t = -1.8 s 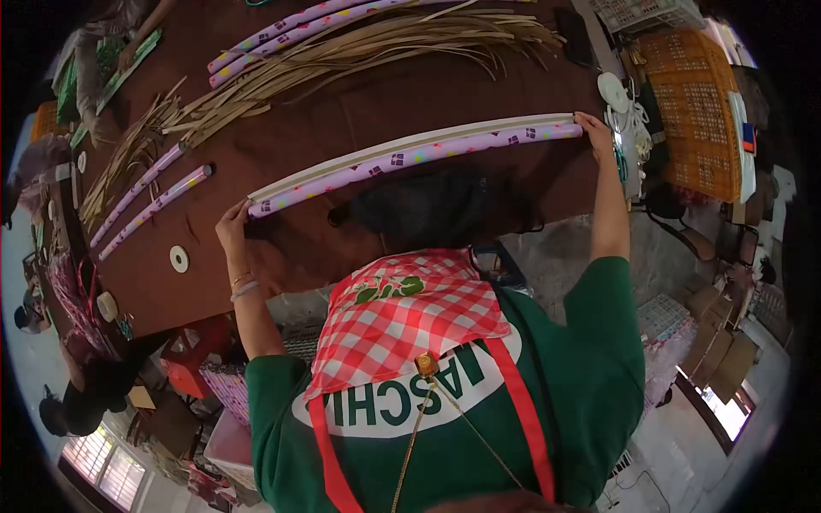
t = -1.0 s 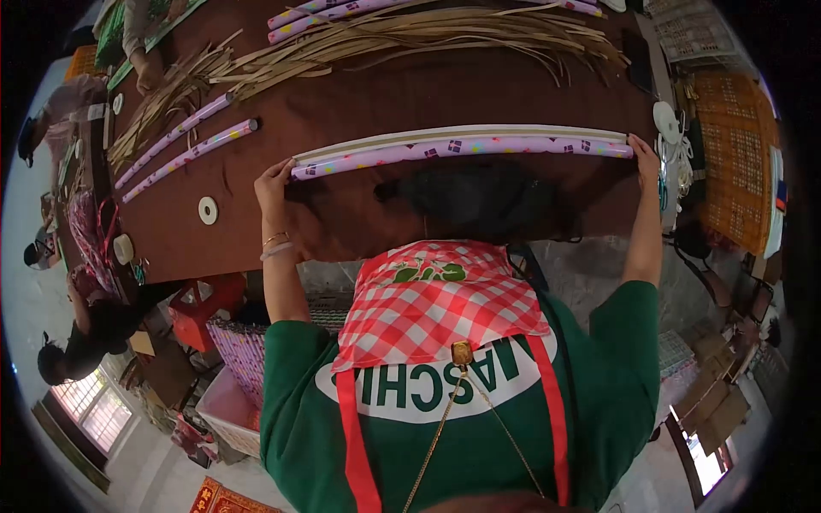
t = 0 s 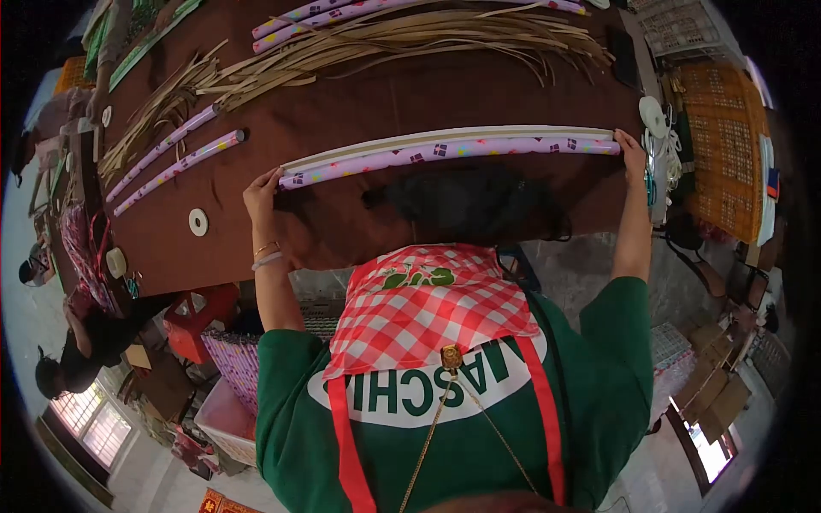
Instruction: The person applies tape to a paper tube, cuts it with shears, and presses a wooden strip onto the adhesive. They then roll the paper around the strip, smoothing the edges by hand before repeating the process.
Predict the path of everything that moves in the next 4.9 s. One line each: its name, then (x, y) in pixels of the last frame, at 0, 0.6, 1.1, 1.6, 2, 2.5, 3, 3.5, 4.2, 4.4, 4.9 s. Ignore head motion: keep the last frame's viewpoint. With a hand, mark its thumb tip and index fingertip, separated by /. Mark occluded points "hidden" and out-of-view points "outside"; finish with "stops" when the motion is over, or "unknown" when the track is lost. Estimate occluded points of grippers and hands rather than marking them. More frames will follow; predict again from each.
right hand: (616, 132)/(615, 129) (621, 134)/(617, 131) (617, 135)/(615, 131) (616, 135)/(615, 131) (616, 135)/(616, 132) (617, 134)/(615, 131) (618, 134)/(616, 131) (615, 136)/(615, 132) (613, 135)/(615, 133) (613, 135)/(616, 136) (631, 139)/(631, 137)

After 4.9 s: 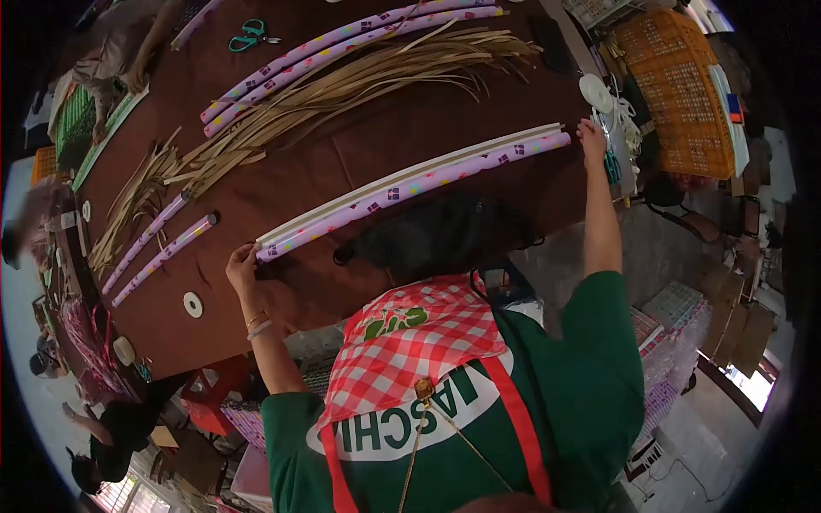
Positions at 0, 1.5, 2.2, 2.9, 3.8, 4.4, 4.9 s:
right hand: (580, 123)/(579, 121) (514, 129)/(511, 135) (559, 117)/(556, 118) (399, 176)/(404, 169) (439, 142)/(442, 136) (565, 128)/(567, 125) (559, 126)/(563, 129)

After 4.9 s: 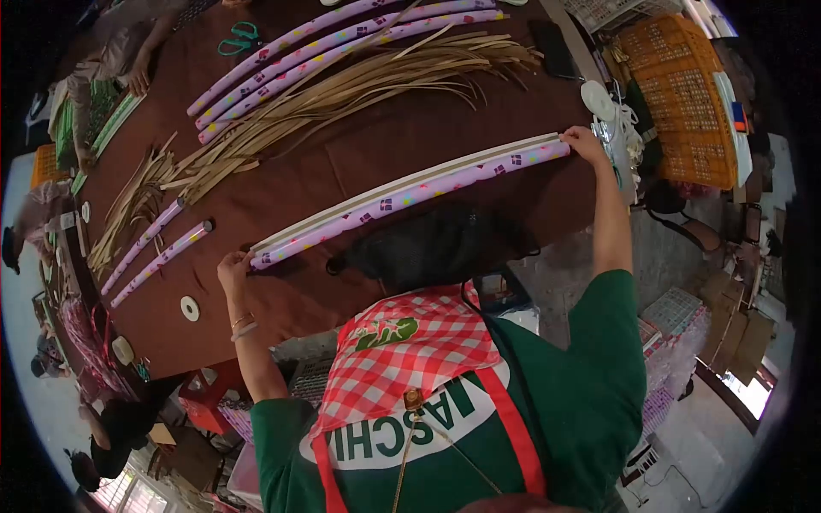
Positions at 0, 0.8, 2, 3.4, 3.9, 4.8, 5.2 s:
left hand: (250, 251)/(246, 256) (252, 253)/(247, 256) (248, 259)/(251, 249) (268, 267)/(261, 255) (269, 266)/(260, 257) (263, 266)/(259, 256) (269, 267)/(260, 256)
right hand: (558, 134)/(562, 137) (565, 134)/(568, 136) (566, 136)/(559, 134) (556, 166)/(556, 135) (554, 167)/(557, 135) (508, 178)/(505, 152) (507, 179)/(505, 159)

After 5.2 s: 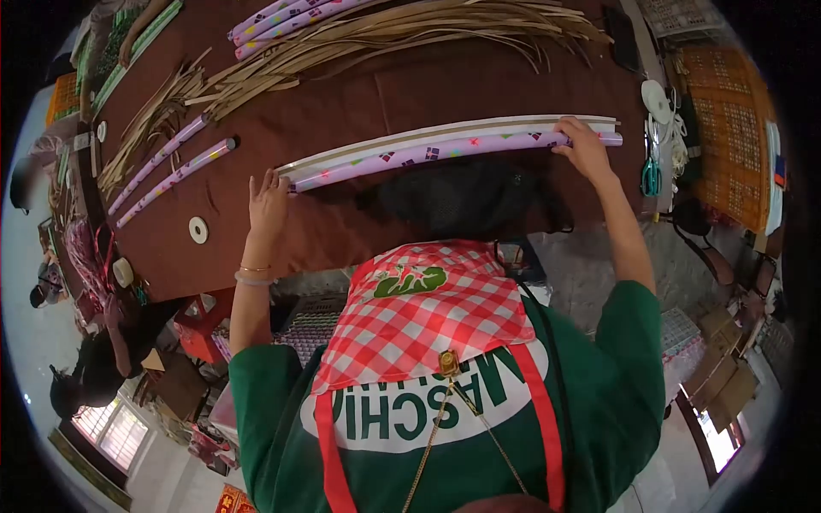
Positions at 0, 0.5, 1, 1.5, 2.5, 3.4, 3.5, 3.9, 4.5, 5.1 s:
purple patterned paper tube: (437, 151) (437, 151) (430, 154) (432, 151) (431, 151) (428, 148) (427, 147) (434, 144) (470, 137) (486, 133)
left hand: (292, 194)/(284, 181) (279, 197)/(255, 183) (342, 183)/(336, 169) (341, 182)/(338, 166) (345, 182)/(339, 166) (344, 179)/(338, 165) (345, 179)/(339, 163) (439, 150)/(444, 135) (456, 150)/(461, 139) (468, 145)/(465, 128)
right hand: (558, 150)/(560, 130) (559, 148)/(556, 130) (559, 145)/(558, 129) (555, 145)/(558, 127) (556, 143)/(560, 126) (522, 145)/(522, 131) (519, 145)/(519, 130) (520, 143)/(520, 131) (522, 144)/(522, 130) (566, 151)/(576, 146)

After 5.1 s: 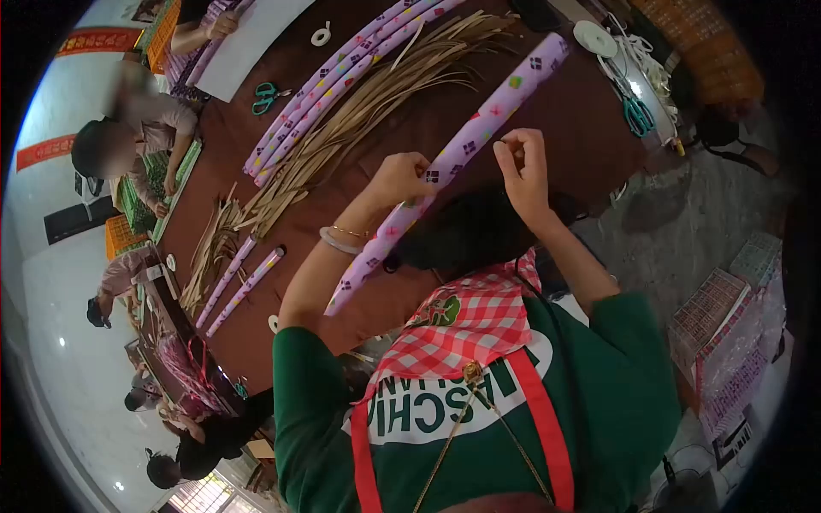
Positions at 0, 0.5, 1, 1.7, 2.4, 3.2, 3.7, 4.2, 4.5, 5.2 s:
purple patterned paper tube: (443, 169) (413, 192) (402, 201) (380, 217) (376, 217) (377, 224) stops
left hand: (431, 187)/(427, 174) (400, 204)/(399, 197) (399, 210)/(405, 202) (377, 235)/(390, 228) (380, 238)/(389, 233) (381, 261)/(391, 249) (389, 261)/(391, 252) (381, 287)/(391, 278) (378, 279)/(388, 267) (378, 292)/(389, 280)
right hand: (498, 148)/(506, 138) (406, 182)/(402, 172) (396, 193)/(398, 187) (380, 220)/(382, 209) (366, 204)/(365, 174) (392, 142)/(377, 143) (393, 130)/(382, 122) (411, 100)/(404, 92) (379, 151)/(379, 128) (393, 120)/(379, 122)

